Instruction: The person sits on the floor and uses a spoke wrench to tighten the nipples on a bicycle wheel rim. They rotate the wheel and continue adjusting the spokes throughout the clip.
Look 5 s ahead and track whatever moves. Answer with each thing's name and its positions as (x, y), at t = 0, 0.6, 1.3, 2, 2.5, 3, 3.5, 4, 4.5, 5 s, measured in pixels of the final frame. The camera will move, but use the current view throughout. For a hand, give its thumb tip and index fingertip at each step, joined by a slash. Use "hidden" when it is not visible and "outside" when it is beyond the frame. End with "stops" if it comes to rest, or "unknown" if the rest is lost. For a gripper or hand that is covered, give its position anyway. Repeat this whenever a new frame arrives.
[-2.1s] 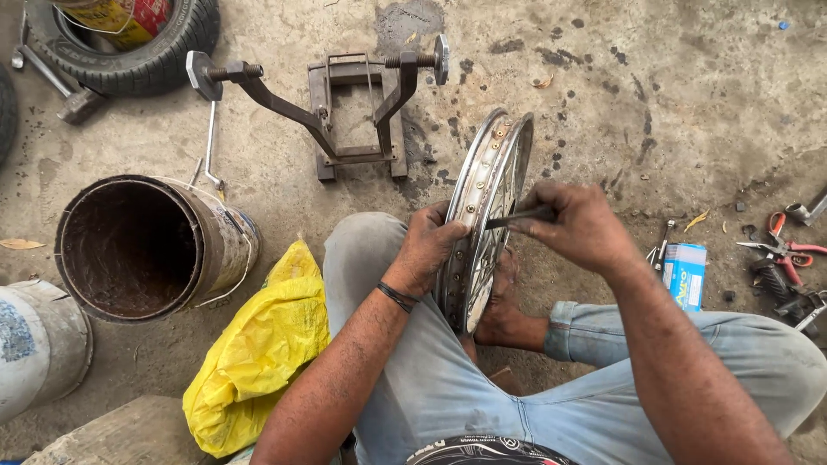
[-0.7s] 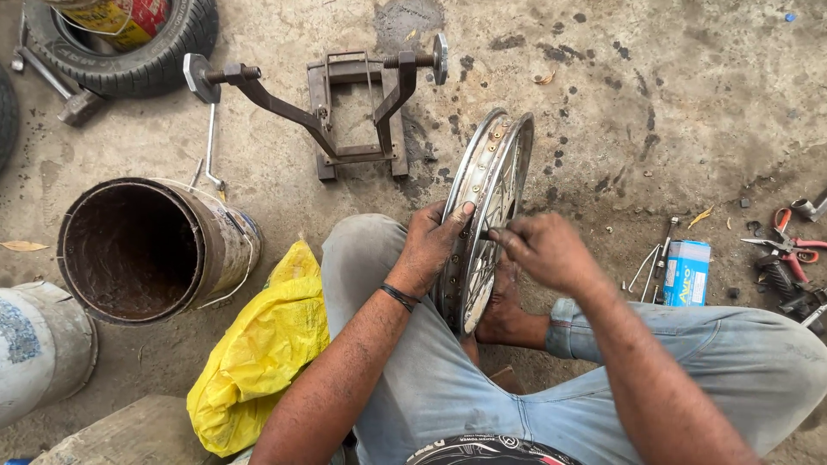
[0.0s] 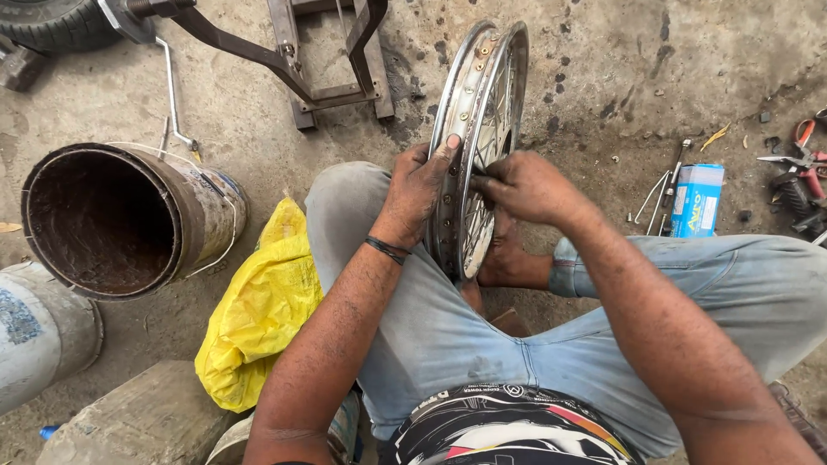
spoked metal wheel rim: (478, 152) (489, 146) (484, 146) (479, 142) (487, 138) (464, 171) (493, 139) (490, 146) (489, 143) (504, 140)
small flat spoke wrench: (481, 173) (484, 199) (489, 162) (491, 153) (494, 200) (473, 213) (475, 194) (513, 138) (519, 118) (506, 184)
left hand: (454, 142)/(464, 152) (462, 140)/(469, 149) (458, 138)/(466, 149) (456, 142)/(463, 146) (489, 138)/(477, 100) (779, 201)/(805, 178) (484, 113)/(460, 84) (475, 152)/(477, 148) (479, 146)/(479, 138) (482, 142)/(482, 147)
right hand: (472, 186)/(484, 195) (479, 188)/(481, 218) (491, 169)/(508, 158) (500, 146)/(513, 141) (484, 213)/(484, 210) (479, 222)/(477, 214) (472, 198)/(468, 200) (512, 152)/(505, 136) (522, 117)/(523, 104) (523, 191)/(536, 195)

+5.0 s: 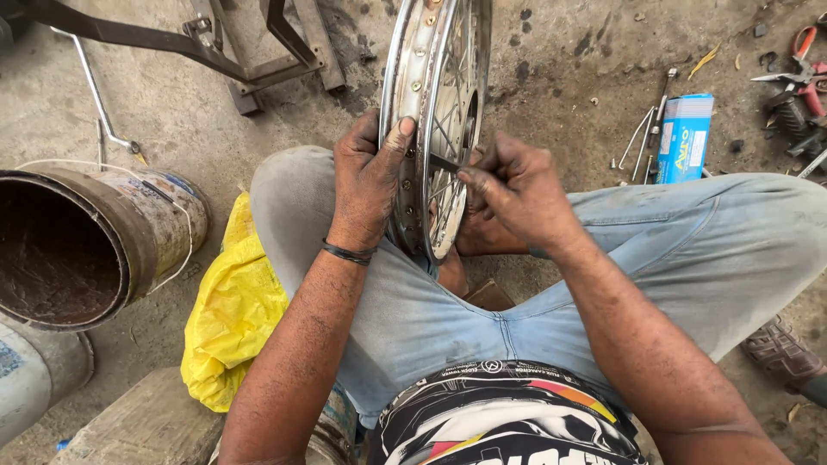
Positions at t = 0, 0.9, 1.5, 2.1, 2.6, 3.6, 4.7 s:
spoked metal wheel rim: (435, 119) (423, 119) (432, 131) (424, 158) (406, 121) (428, 126) (449, 109)
small flat spoke wrench: (450, 167) (453, 140) (438, 202) (445, 189) (464, 138) (460, 167) (485, 141)
left hand: (409, 126)/(415, 130) (405, 122)/(415, 152) (405, 133)/(422, 145) (403, 144)/(420, 157) (379, 131)/(365, 109) (416, 131)/(443, 128) (425, 88)/(461, 98)
right hand: (468, 171)/(484, 174) (465, 120)/(464, 131) (455, 201)/(455, 225) (467, 184)/(454, 187) (467, 161)/(460, 160) (450, 169)/(439, 163) (445, 160)/(438, 139)

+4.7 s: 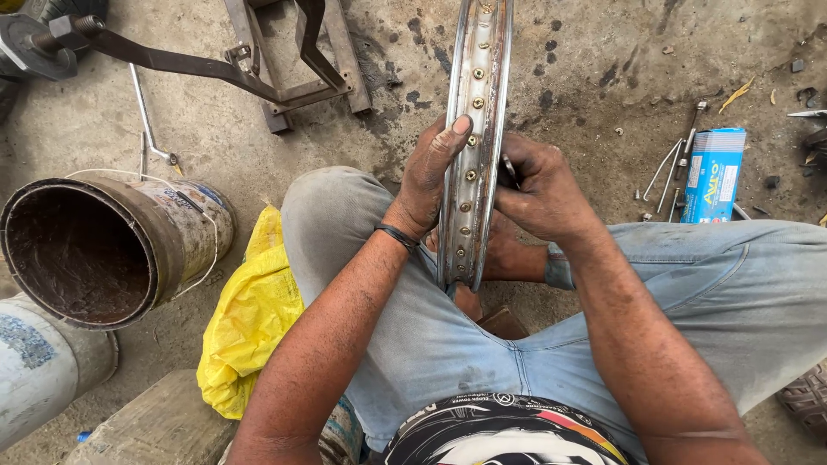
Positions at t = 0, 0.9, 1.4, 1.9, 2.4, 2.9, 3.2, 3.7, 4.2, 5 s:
spoked metal wheel rim: (476, 139) (472, 140) (477, 154) (479, 153) (460, 156) (442, 154) (445, 163) (444, 168) (452, 158) (446, 161)
small flat spoke wrench: (508, 171) (513, 171) (525, 178) (516, 189) (510, 190) (475, 212) (490, 123) (486, 129) (495, 141) (476, 213)
left hand: (455, 120)/(487, 130) (454, 123)/(482, 132) (486, 166)/(474, 138) (480, 173)/(483, 181) (460, 170)/(481, 172) (439, 165)/(458, 172) (439, 171)/(456, 164) (441, 168)/(462, 175) (451, 165)/(471, 169) (437, 161)/(457, 161)
right hand: (468, 186)/(463, 166) (474, 179)/(472, 159) (515, 197)/(515, 177) (520, 195)/(516, 187) (531, 157)/(534, 158) (490, 226)/(497, 230) (490, 122)/(488, 125) (497, 121)/(494, 121) (505, 135)/(503, 130) (495, 200)/(497, 203)

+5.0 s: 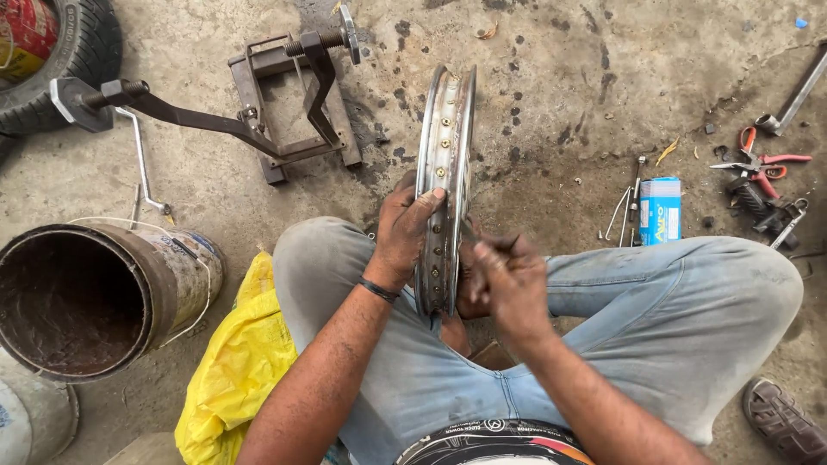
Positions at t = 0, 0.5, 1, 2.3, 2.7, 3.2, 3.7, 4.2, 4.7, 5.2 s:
spoked metal wheel rim: (445, 189) (449, 191) (463, 172) (448, 183) (450, 175) (446, 179) (449, 200) (451, 210) (450, 217) (439, 220)
small flat spoke wrench: (472, 235) (490, 216) (507, 185) (488, 209) (474, 231) (474, 219) (474, 182) (469, 239) (485, 232) (464, 210)
left hand: (439, 188)/(453, 189) (441, 191)/(455, 196) (456, 185)/(460, 175) (442, 179)/(454, 178) (441, 181)/(454, 187) (435, 182)/(449, 185) (433, 198)/(448, 188) (447, 200)/(456, 205) (436, 219)/(436, 211) (422, 213)/(426, 207)
right hand: (488, 223)/(490, 226) (489, 216)/(488, 212) (500, 192)/(500, 194) (496, 205)/(494, 204) (492, 227)/(491, 233) (490, 206)/(493, 210) (470, 161)/(473, 160) (487, 239)/(488, 241) (492, 234)/(494, 232) (455, 220)/(461, 213)

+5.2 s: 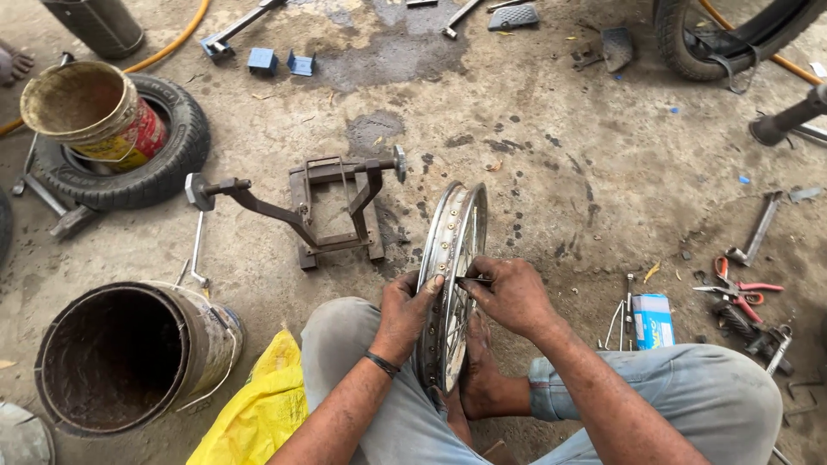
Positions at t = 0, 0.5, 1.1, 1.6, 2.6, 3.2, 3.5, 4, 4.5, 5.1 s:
spoked metal wheel rim: (452, 287) (447, 286) (445, 276) (450, 283) (453, 280) (449, 277) (448, 276) (450, 278) (444, 275) (455, 257)
small flat spoke wrench: (473, 280) (470, 274) (460, 308) (478, 255) (466, 303) (467, 272) (463, 276) (463, 278) (467, 282) (459, 295)
left hand: (438, 278)/(441, 277) (437, 278)/(437, 279) (435, 274)/(439, 282) (444, 274)/(444, 277) (441, 274)/(445, 276) (439, 268)/(438, 274) (437, 266)/(437, 273) (438, 271)/(438, 274) (434, 265)/(434, 267) (429, 252)/(442, 264)
right hand: (466, 288)/(470, 283) (468, 272)/(468, 268) (458, 310)/(454, 323) (484, 265)/(480, 249) (464, 305)/(462, 311) (479, 283)/(484, 290) (464, 288)/(462, 280) (457, 287)/(457, 278) (475, 282)/(475, 285) (457, 297)/(450, 318)

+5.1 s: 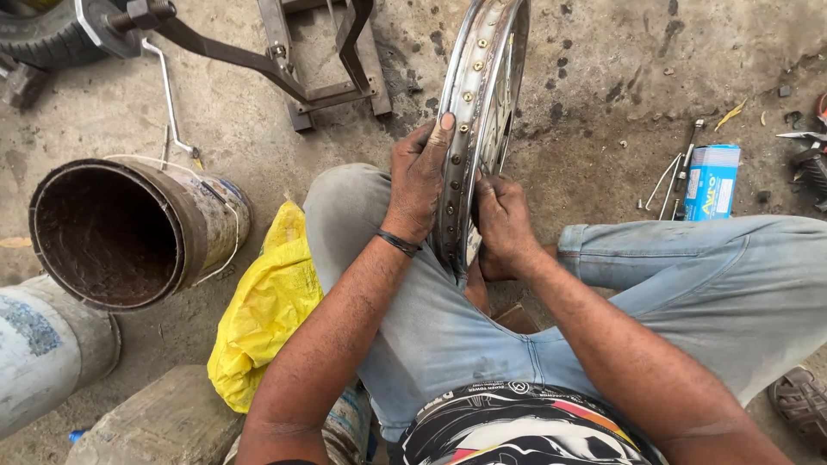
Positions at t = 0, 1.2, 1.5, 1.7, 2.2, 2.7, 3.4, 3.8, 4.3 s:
small flat spoke wrench: (482, 178) (482, 154) (473, 154) (496, 122) (487, 132) (521, 119) (497, 104) (483, 155) (473, 160)
left hand: (444, 128)/(462, 141) (456, 123)/(451, 146) (450, 120)/(451, 135) (455, 130)/(451, 146) (454, 120)/(453, 130) (452, 130)/(458, 140) (459, 124)/(461, 132) (458, 113)/(460, 131) (449, 128)/(455, 140)
right hand: (479, 182)/(471, 205) (479, 154)/(490, 178) (480, 163)/(490, 186) (506, 128)/(506, 119) (484, 138)/(496, 141) (530, 145)/(533, 146) (492, 109)/(498, 103) (482, 158)/(500, 169) (471, 176)/(494, 194)

